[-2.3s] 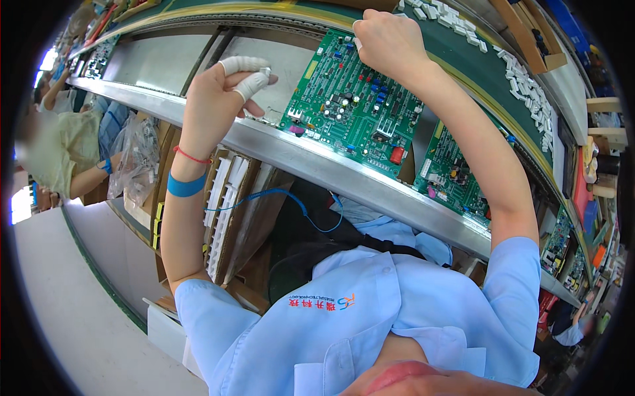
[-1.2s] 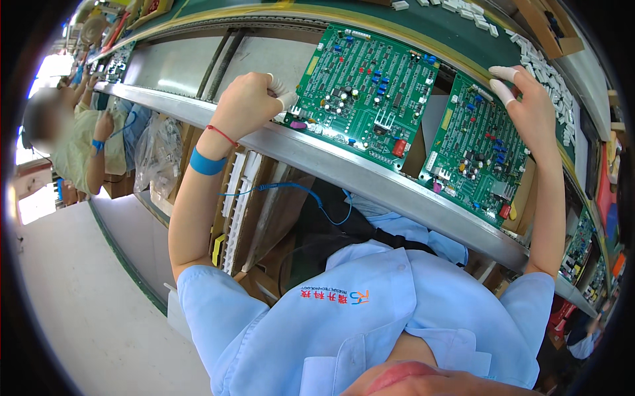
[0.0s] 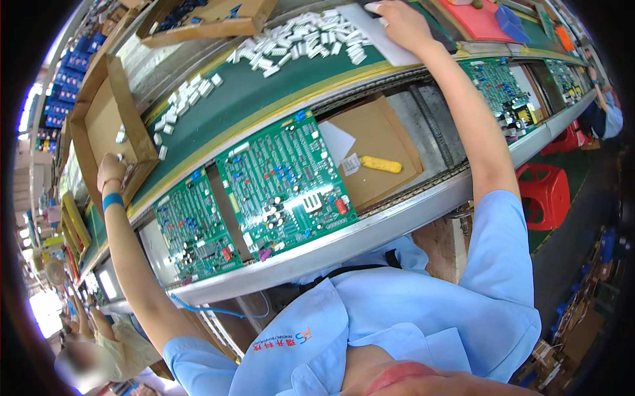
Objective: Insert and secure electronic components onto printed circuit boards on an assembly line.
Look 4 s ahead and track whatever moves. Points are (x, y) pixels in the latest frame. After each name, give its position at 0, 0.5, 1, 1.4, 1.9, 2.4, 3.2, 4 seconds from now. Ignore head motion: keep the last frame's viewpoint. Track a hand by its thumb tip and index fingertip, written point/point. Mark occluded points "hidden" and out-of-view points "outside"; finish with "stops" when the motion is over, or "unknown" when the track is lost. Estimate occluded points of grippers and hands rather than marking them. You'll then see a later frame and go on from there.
silver finned heat sink: hidden hidden hidden (182, 216) (204, 227) (243, 228) (249, 232) (250, 232)
black rectangular component: hidden hidden (288, 94) (263, 220) (264, 219) (259, 225) stops
black rectangular component: hidden hidden hidden hidden hidden (276, 180) (288, 172) (286, 172)
left hand: (119, 161)/(116, 160) (112, 150)/(108, 146) (117, 181)/(117, 182) (178, 224)/(171, 215) (201, 232)/(193, 227) (240, 237)/(237, 227) (246, 241)/(243, 230) (244, 242)/(240, 230)
right hand: (384, 18)/(375, 8) (389, 10)/(382, 0) (308, 96)/(293, 82) (279, 222)/(266, 212) (281, 219)/(270, 209) (275, 190)/(259, 175) (289, 180)/(266, 166) (291, 180)/(275, 165)

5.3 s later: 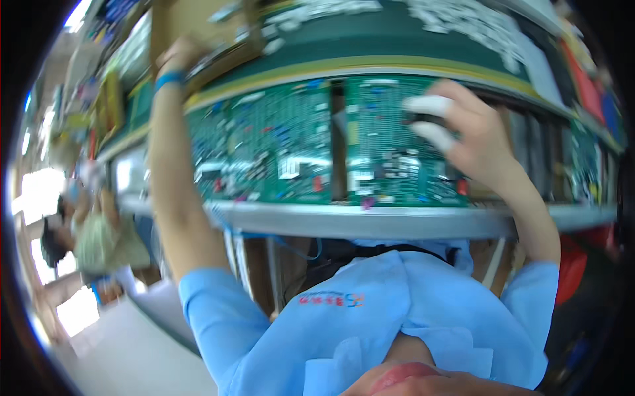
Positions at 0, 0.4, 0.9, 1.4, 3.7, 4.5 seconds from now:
black rectangular component: (421, 119) (359, 128) (295, 142) (249, 154) (276, 158) (276, 158)
silver finned heat sink: hidden hidden (161, 77) (192, 121) (263, 162) (263, 162)
left hand: (208, 46)/(202, 45) outside (154, 87)/(154, 75) (188, 127)/(185, 116) (256, 137)/(269, 118) (292, 43)/(294, 43)
right hand: (428, 125)/(422, 104) (224, 126)/(221, 114) (261, 132)/(252, 126) (263, 152)/(258, 149) outside outside

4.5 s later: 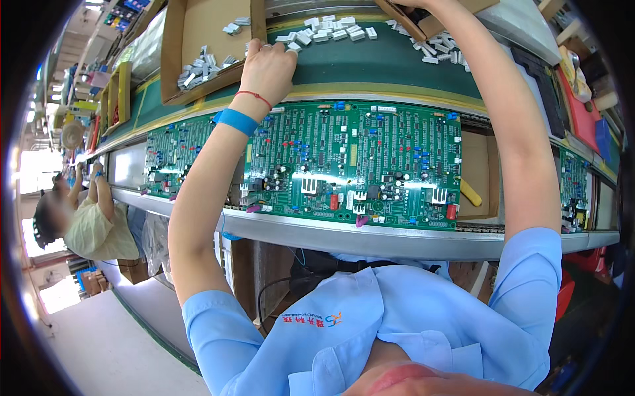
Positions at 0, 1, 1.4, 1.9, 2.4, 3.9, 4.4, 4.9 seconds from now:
white rectangular component: hidden hidden hidden (339, 144) (360, 172) (314, 185) (326, 199) hidden
round black component: hidden hidden hidden (438, 203) (424, 206) (378, 207) stops
bunch of black and blue components: hidden outside (498, 54) (471, 210) (453, 208) (407, 213) (404, 206) (456, 170)
left hand: (281, 66)/(283, 66) (304, 61)/(309, 53) (330, 73)/(330, 58) (336, 134)/(340, 116) (353, 168)/(362, 139) (314, 179)/(322, 155) (326, 191)/(328, 175) (372, 206)/(383, 200)
right hand: outside outside (479, 35)/(460, 25) (458, 196)/(440, 180) (439, 191)/(428, 191) (390, 212)/(396, 200) (389, 207)/(395, 188) (433, 140)/(425, 127)

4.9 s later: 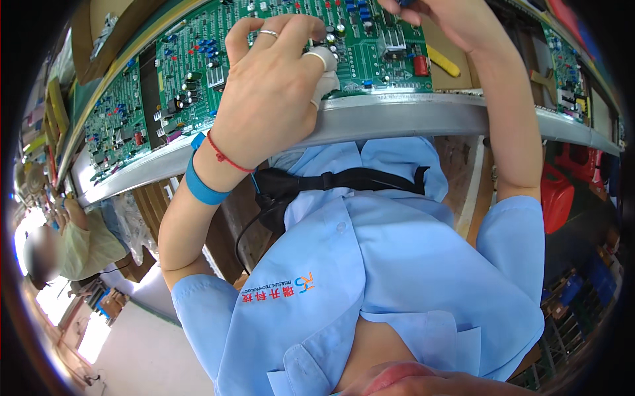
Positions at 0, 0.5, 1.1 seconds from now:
bunch of black and blue components: (405, 3) outside outside
left hand: (304, 80)/(316, 68) (315, 77)/(322, 55) outside

